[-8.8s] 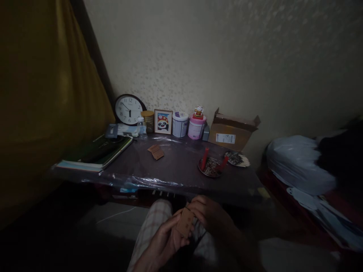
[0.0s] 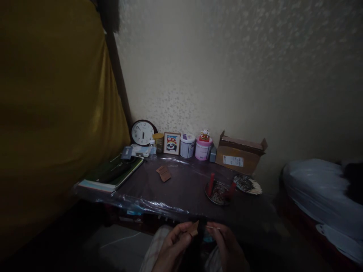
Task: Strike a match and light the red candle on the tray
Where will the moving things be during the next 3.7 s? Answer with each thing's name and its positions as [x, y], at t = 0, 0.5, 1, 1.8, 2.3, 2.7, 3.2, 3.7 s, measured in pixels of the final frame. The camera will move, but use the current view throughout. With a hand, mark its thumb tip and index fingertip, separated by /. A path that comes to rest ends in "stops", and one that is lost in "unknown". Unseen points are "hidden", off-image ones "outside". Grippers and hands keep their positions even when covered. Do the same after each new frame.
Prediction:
small brown matchbox: [193, 229] [193, 228] [193, 226] [192, 224] [192, 223] [191, 220] stops
wooden matchstick: hidden hidden [200, 225] [198, 223] [199, 221] [198, 220] [198, 218] hidden
left hand: [189, 235]/[191, 226] [188, 232]/[190, 226] [188, 230]/[190, 224] [186, 228]/[190, 224] [186, 226]/[189, 222] [186, 223]/[188, 220] [185, 222]/[187, 218] [184, 222]/[185, 217]

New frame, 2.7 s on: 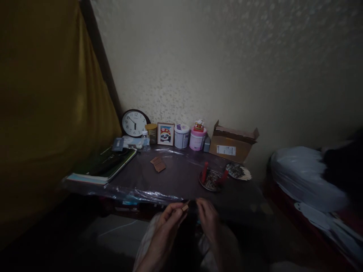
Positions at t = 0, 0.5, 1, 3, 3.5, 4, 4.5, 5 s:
wooden matchstick: [192, 207] [192, 205] hidden hidden hidden hidden [216, 179] [215, 174]

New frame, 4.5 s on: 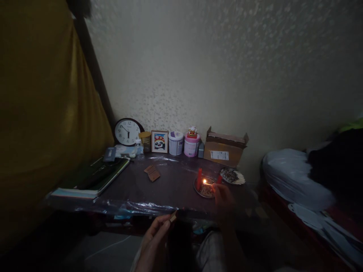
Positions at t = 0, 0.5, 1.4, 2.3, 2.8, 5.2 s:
wooden matchstick: [209, 184] [208, 179] [207, 168] [206, 168] [205, 169] hidden
right hand: [214, 185]/[213, 187] [214, 181]/[214, 183] [212, 169]/[212, 171] [209, 168]/[210, 172] [208, 169]/[209, 172] unknown

